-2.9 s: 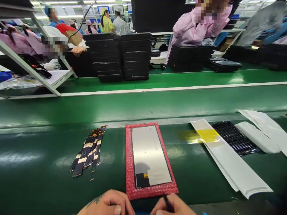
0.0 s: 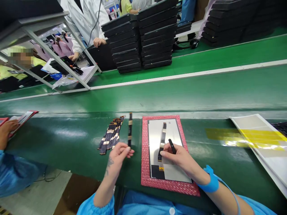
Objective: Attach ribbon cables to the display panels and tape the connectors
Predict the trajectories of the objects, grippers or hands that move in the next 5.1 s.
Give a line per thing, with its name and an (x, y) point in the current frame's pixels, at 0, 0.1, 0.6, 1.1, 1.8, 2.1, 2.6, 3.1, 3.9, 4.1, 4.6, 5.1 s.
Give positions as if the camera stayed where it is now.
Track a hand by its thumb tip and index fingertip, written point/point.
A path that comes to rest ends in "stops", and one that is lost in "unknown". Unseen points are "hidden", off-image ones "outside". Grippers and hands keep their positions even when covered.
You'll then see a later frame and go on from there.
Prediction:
black ribbon cable: (130, 131) (118, 134) (115, 141) stops
black tweezers: (172, 146) (171, 148) (165, 153) (164, 157) (164, 158) (164, 158) (164, 158) (163, 162) stops
left hand: (131, 148)/(127, 149) (120, 147)/(116, 149) (156, 176)/(157, 166) (158, 177)/(162, 172) stops
right hand: (161, 152)/(165, 153) (161, 153)/(166, 154) (164, 155)/(167, 159) (163, 160)/(164, 163) (163, 161)/(164, 164) (163, 161)/(165, 164) (163, 162)/(166, 165) (164, 165)/(164, 167) stops

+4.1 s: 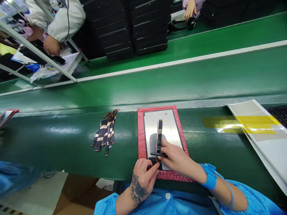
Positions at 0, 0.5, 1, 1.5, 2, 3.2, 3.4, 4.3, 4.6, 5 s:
black tweezers: (159, 155) (159, 155) (159, 155) (159, 155) (159, 155) (158, 157) (158, 157) (242, 117) (246, 117) (239, 115)
left hand: (155, 169)/(159, 163) (155, 169)/(159, 163) (155, 169)/(159, 163) (156, 169)/(159, 163) (155, 169)/(159, 163) (156, 170)/(159, 161) (156, 169)/(159, 161) (155, 167)/(160, 158) (192, 145)/(196, 134) (205, 139)/(208, 123)
right hand: (162, 156)/(161, 159) (162, 156)/(161, 159) (162, 157)/(161, 160) (162, 156)/(161, 160) (162, 157)/(162, 160) (164, 156)/(162, 161) (163, 157)/(161, 160) (227, 113)/(220, 113) (228, 114)/(224, 114) (224, 112)/(224, 115)

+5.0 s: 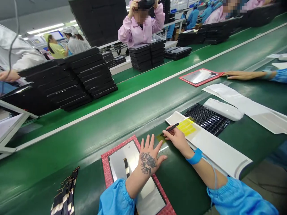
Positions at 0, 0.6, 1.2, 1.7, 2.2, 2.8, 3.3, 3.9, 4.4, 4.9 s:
black tweezers: (171, 128) (171, 129) (172, 174) (150, 206) (151, 203) (154, 203) (154, 204) (158, 207) (158, 209) (159, 211)
yellow tape strip: (161, 137) (159, 138) (153, 183) outside outside outside outside stops
left hand: (166, 157)/(162, 141) (167, 157)/(163, 141) (133, 198)/(133, 180) outside/(128, 207) outside/(128, 207) outside outside outside/(134, 213) outside/(140, 208) outside/(131, 209)
right hand: (162, 131)/(166, 130) (162, 131)/(165, 131) (160, 177)/(168, 169) (137, 211)/(148, 202) (138, 209)/(149, 202) (140, 208)/(149, 204) (141, 209)/(148, 205) (146, 208)/(152, 202) (148, 211)/(151, 204) (148, 212)/(150, 205)

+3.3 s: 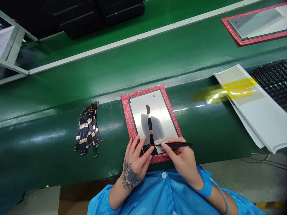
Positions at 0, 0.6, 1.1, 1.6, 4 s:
black tweezers: (176, 145) (183, 148) (182, 149) (184, 150) hidden
left hand: (147, 155)/(153, 147) (156, 161)/(153, 144) (164, 161)/(157, 143) (164, 162)/(149, 141) (95, 132)/(91, 133)
right hand: (163, 144)/(166, 143) (171, 146)/(175, 143) (170, 147)/(174, 144) (171, 148)/(173, 144) unknown

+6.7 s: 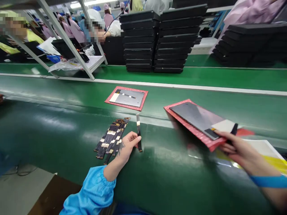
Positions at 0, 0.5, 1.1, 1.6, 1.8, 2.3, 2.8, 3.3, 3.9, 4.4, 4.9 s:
black ribbon cable: (139, 133) (150, 146) (175, 167) (179, 165) (173, 163) (172, 163) (171, 163) (171, 163) (171, 164) (171, 164) (174, 161)
black tweezers: hidden outside (188, 185) (179, 184) (176, 180) (174, 180) (173, 180) (173, 181) (172, 181) (172, 182) (262, 176)
left hand: (142, 137)/(138, 140) (155, 155)/(149, 156) (180, 182)/(174, 182) (164, 193)/(170, 188) (163, 195)/(170, 192) (163, 195)/(170, 193) (163, 195)/(171, 193) (162, 196)/(169, 192) (162, 197)/(169, 192) (162, 198)/(169, 189) (165, 194)/(172, 189)

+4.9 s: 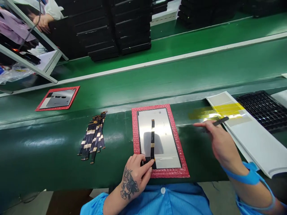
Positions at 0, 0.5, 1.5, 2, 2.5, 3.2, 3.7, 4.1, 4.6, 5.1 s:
black tweezers: (217, 122) (218, 109) (216, 109) (227, 134) (181, 154) stops
yellow tape strip: hidden hidden (194, 113) (195, 135) (159, 159) (157, 158) stops
left hand: (148, 166)/(154, 160) (163, 154)/(169, 147) (193, 134)/(192, 121) (158, 151)/(159, 132) (146, 161)/(147, 144) (152, 164)/(152, 149) (151, 165)/(156, 158) (151, 164)/(155, 156) (150, 165)/(157, 159) (151, 165)/(158, 159)
right hand: (207, 120)/(196, 127) (208, 109)/(205, 107) (207, 107)/(207, 110) (213, 132)/(216, 130) (172, 155)/(177, 152) (167, 155)/(174, 153) stops

